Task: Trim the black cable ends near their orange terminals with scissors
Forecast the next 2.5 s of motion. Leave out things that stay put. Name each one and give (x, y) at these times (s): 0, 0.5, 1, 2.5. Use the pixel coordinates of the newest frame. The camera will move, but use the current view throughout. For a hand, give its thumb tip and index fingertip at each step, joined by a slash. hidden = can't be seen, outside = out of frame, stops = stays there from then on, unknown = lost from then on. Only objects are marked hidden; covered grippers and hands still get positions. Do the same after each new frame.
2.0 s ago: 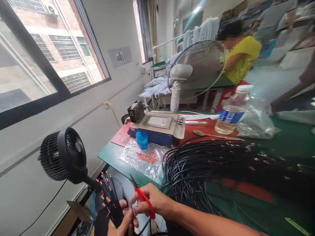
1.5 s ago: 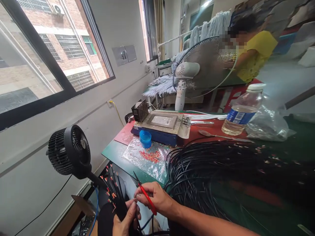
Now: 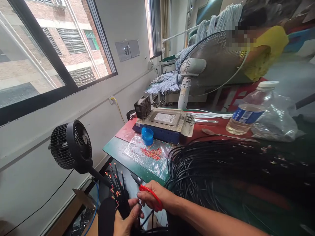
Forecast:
red-handled scissors: (144, 189) (145, 191) (146, 190) (147, 195)
bundle of black cables with orange tips: (121, 197) (122, 199) (122, 198) (127, 204)
left hand: (137, 203)/(139, 200) (136, 202)/(139, 201) (136, 202)/(140, 201) (140, 212)/(143, 211)
right hand: (138, 194)/(148, 206) (138, 200)/(147, 210) (139, 195)/(147, 209) (142, 208)/(152, 213)

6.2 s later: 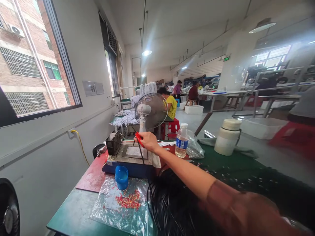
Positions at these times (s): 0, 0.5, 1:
red-handled scissors: (138, 136) (135, 141) (134, 142)
right hand: (135, 138)/(138, 141) (132, 142)/(135, 144) (130, 144)/(134, 145)

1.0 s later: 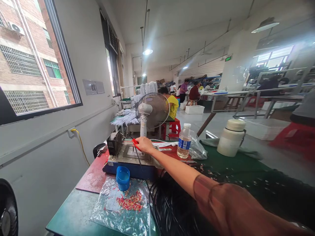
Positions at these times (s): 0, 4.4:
red-handled scissors: (135, 142) (127, 173)
single black cable: (145, 176) (121, 223)
right hand: (131, 144)/(136, 145) (125, 172)/(131, 178)

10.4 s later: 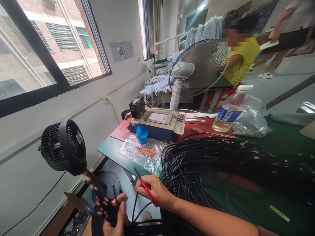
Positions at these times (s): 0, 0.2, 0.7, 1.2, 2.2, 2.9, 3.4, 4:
red-handled scissors: (145, 187) (145, 189) (141, 202) (142, 205) (142, 188) stops
bundle of black cables with orange tips: hidden (125, 196) (111, 198) (113, 199) (121, 198) stops
right hand: (137, 189)/(140, 194) (136, 191)/(140, 197) (136, 213)/(147, 207) (137, 214)/(151, 208) (134, 193)/(142, 205) (135, 194)/(143, 204) (135, 192)/(142, 206) (134, 192)/(142, 208)

